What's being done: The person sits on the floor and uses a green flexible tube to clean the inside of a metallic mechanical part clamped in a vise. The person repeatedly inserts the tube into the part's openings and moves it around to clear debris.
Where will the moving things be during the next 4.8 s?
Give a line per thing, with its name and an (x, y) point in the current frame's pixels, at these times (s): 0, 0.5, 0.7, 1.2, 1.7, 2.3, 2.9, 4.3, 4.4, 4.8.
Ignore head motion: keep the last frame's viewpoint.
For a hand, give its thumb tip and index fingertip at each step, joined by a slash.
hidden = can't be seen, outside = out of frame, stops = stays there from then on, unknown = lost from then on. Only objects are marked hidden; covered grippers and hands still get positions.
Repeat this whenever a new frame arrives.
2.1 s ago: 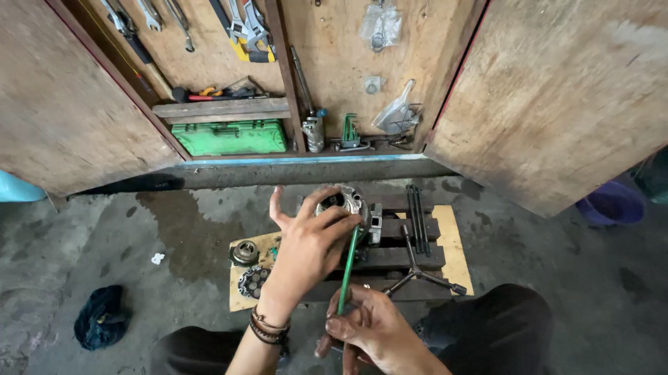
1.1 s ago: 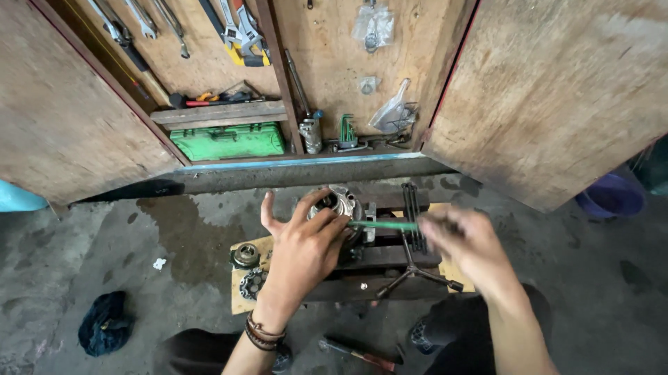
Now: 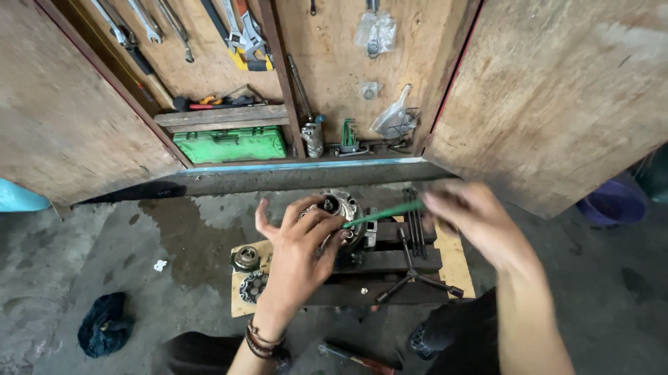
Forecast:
green L-shaped hex key: (388, 213) (349, 280) (344, 279) (343, 277) (338, 275) (332, 268) (324, 260) (356, 188) (351, 189) (337, 192)
left hand: (344, 235)/(346, 221) (344, 238)/(358, 225) (345, 239)/(358, 228) (348, 238)/(361, 224) (343, 237)/(353, 226) (342, 237)/(358, 226) (351, 236)/(359, 226) (363, 233)/(354, 225) stops
right hand: (427, 204)/(420, 211) (341, 337)/(343, 337) (330, 336)/(330, 334) (321, 328)/(324, 328) (324, 331)/(329, 327) (309, 312)/(313, 314) (288, 299)/(283, 295) (351, 158)/(349, 151) (341, 157)/(337, 148) (317, 152)/(309, 140)

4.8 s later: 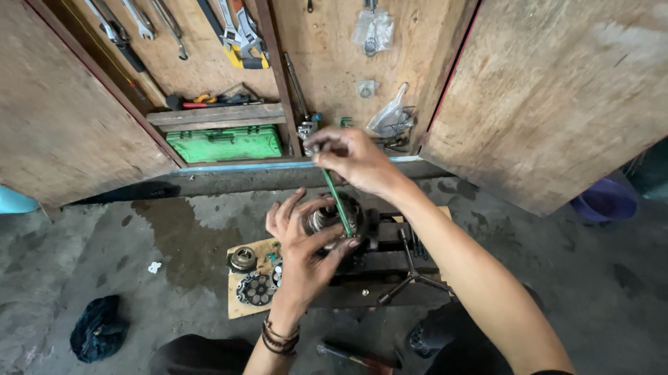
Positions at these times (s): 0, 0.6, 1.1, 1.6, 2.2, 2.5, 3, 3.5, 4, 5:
green L-shaped hex key: (334, 196) (378, 274) (342, 283) (332, 282) (319, 271) (325, 272) (353, 277) (384, 209) (342, 193) (339, 286)
left hand: (359, 239)/(349, 231) (339, 244)/(351, 228) (342, 244)/(353, 231) (346, 243)/(357, 236) (351, 242)/(358, 237) (351, 240)/(358, 231) (350, 240)/(357, 230) (357, 237)/(354, 229) (352, 235)/(348, 227) (344, 249)/(357, 238)
right hand: (314, 156)/(306, 144) (405, 320)/(386, 306) (329, 342)/(331, 335) (312, 330)/(313, 328) (286, 314)/(281, 314) (294, 317)/(287, 307) (348, 330)/(341, 326) (408, 194)/(409, 194) (336, 161)/(329, 151) (322, 342)/(323, 350)

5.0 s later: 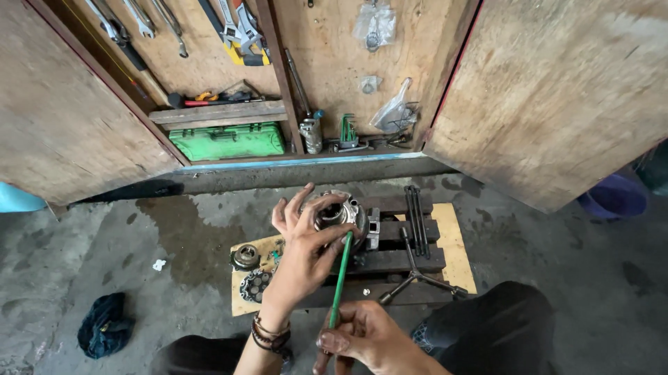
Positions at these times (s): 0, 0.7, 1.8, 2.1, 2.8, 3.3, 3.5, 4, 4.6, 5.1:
green L-shaped hex key: (340, 283) (382, 267) (376, 221) (437, 256) (430, 311) (424, 319) (425, 293) (386, 255) (370, 280) (340, 280)
left hand: (345, 246)/(358, 235) (351, 240)/(359, 228) (348, 255)/(349, 243) (354, 249)/(356, 228) (333, 237)/(336, 212) (324, 246)/(346, 209) (335, 241)/(342, 209) (346, 241)/(367, 216) (345, 239)/(364, 223) (338, 245)/(362, 230)
right hand: (323, 341)/(324, 349) (408, 310)/(407, 316) (399, 208)/(400, 211) (463, 272)/(458, 286) (457, 320)/(443, 327) (451, 331)/(441, 341) (450, 310)/(439, 321) (404, 278)/(401, 282) (379, 313)/(363, 308) (324, 315)/(316, 313)

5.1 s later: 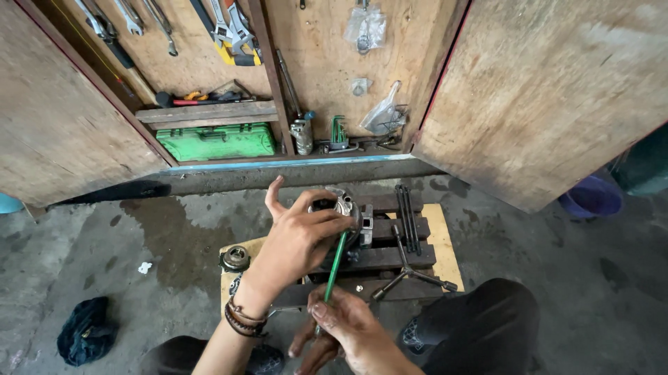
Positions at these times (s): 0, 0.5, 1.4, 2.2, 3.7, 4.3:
green L-shaped hex key: (333, 274) (335, 274) (334, 279) (377, 270) (345, 276) (336, 277)
right hand: (318, 308)/(309, 307) (313, 307)/(310, 310) (320, 307)/(313, 318) (391, 293)/(368, 297) (343, 306)/(339, 307) (328, 304)/(323, 304)

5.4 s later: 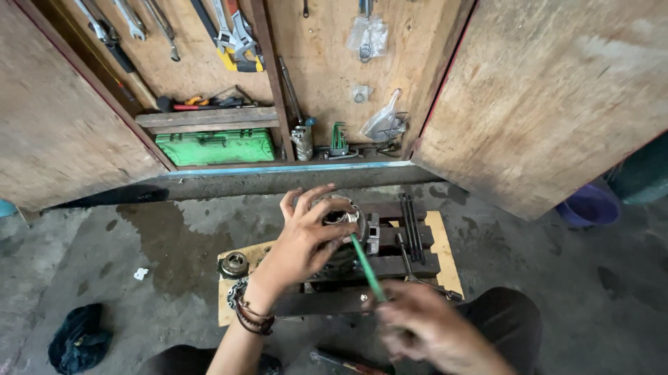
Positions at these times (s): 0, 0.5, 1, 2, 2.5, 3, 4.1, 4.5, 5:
green L-shaped hex key: (371, 276) (368, 202) (388, 214) (353, 286) (354, 284) (395, 227) (395, 221) (364, 286) (350, 284)
right hand: (380, 314)/(368, 310) (381, 181)/(376, 172) (418, 204)/(411, 207) (354, 323)/(344, 323) (355, 327)/(349, 327) (423, 221)/(419, 219) (438, 221)/(440, 231) (373, 349)/(375, 350) (344, 341)/(346, 343)

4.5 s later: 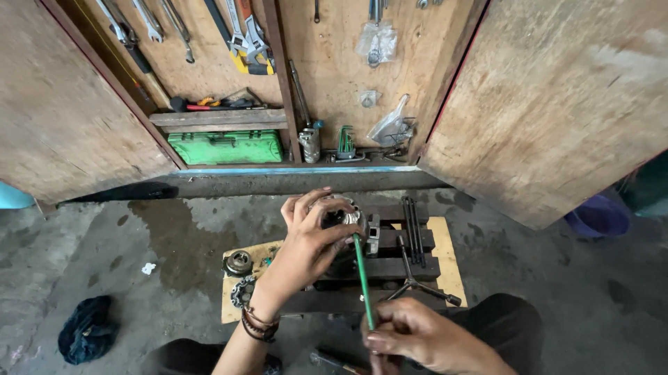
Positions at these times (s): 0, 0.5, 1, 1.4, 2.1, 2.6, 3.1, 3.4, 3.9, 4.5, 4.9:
green L-shaped hex key: (364, 285) (350, 284) (388, 216) (355, 197) (476, 278) (476, 312) (455, 335) (470, 355) outside (482, 324) (443, 245)
long dark bolt: hidden hidden hidden hidden hidden (348, 228) (367, 236) (393, 285) (424, 347) (435, 294) (428, 229)
left hand: (347, 247)/(361, 234) (344, 247)/(359, 235) (358, 238)/(354, 232) (358, 235)/(349, 229) (350, 236)/(347, 226) (353, 206)/(345, 192) (308, 209)/(312, 204) (354, 282)/(368, 288) (375, 325)/(383, 326) (405, 310)/(398, 282) (397, 312)/(395, 299)
right hand: (371, 348)/(373, 349) (342, 339)/(344, 341) (418, 197)/(418, 198) (356, 170)/(354, 164) (499, 243)/(492, 244) (499, 282)/(490, 273) (486, 307)/(476, 310) (484, 324)/(472, 333) (480, 332)/(455, 333) (452, 332)/(453, 341) (437, 253)/(447, 254)

